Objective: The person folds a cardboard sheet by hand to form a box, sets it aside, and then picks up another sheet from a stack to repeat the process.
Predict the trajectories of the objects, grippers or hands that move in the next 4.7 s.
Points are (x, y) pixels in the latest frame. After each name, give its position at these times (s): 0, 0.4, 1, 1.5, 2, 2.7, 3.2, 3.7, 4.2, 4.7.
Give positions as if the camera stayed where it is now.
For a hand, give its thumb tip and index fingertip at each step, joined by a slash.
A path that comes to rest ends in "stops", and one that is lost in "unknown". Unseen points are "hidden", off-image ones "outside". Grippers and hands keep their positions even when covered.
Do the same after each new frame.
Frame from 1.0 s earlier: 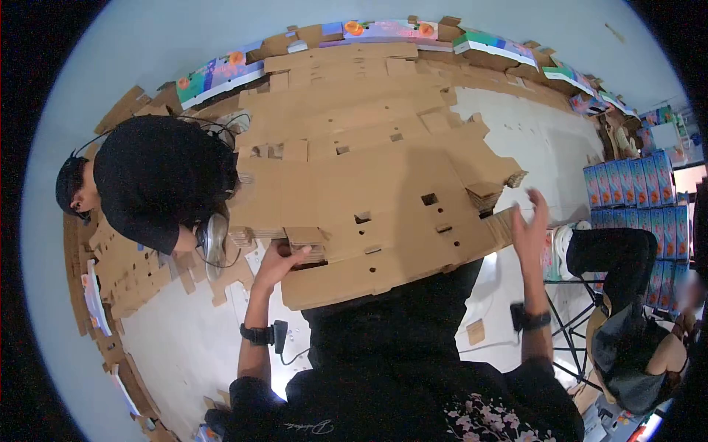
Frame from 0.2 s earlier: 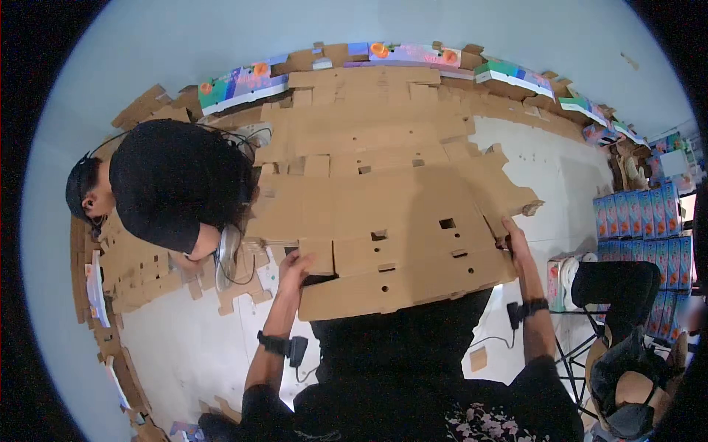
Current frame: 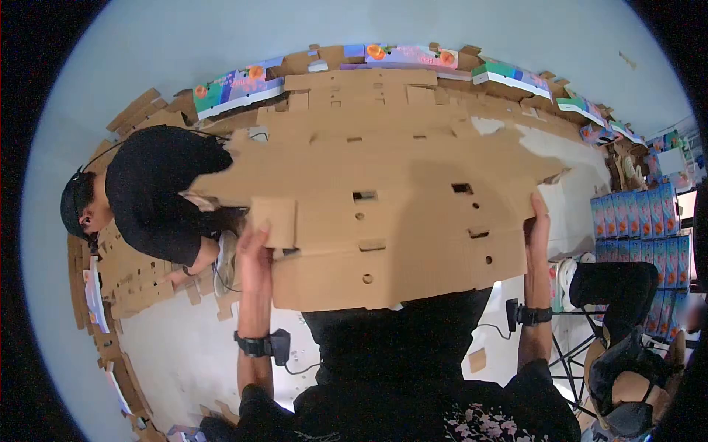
stack of flat cardboard sheets: (387, 182) (365, 83) (372, 145) stops
printed cardboard box sheet: hidden hidden (373, 141) (395, 155) (375, 227) (368, 265) (369, 266) (365, 259) (379, 258) (386, 275)
left hand: (266, 227)/(265, 214) (231, 139)/(235, 129) (331, 272)/(332, 268) (347, 276)/(348, 265) (402, 293)/(400, 280) (348, 343)/(334, 319) (346, 350)/(335, 326) (278, 346)/(270, 332) (335, 330)/(336, 295) (336, 350)/(367, 320)
right hand: (535, 195)/(523, 191) (532, 134)/(520, 132) (450, 201)/(457, 201) (504, 230)/(486, 216) (327, 379)/(320, 368) (473, 325)/(477, 304) (488, 324)/(487, 293) (449, 325)/(474, 278) (442, 321)/(436, 298) (448, 346)/(425, 327)

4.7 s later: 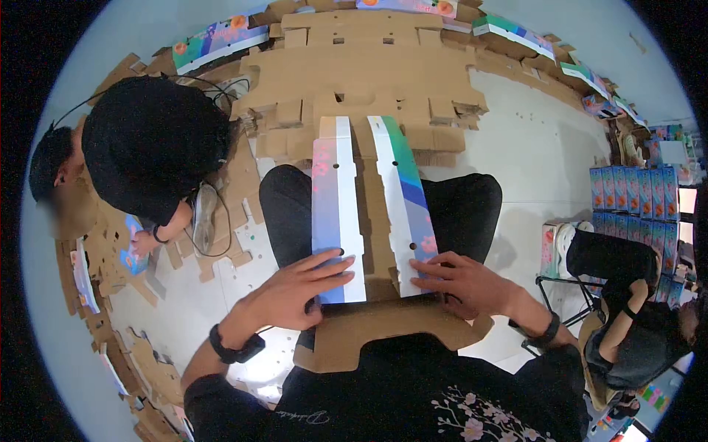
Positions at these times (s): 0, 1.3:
left hand: (316, 308)/(352, 271) (316, 231)/(317, 217)
right hand: (446, 305)/(420, 282) (436, 234)/(436, 224)

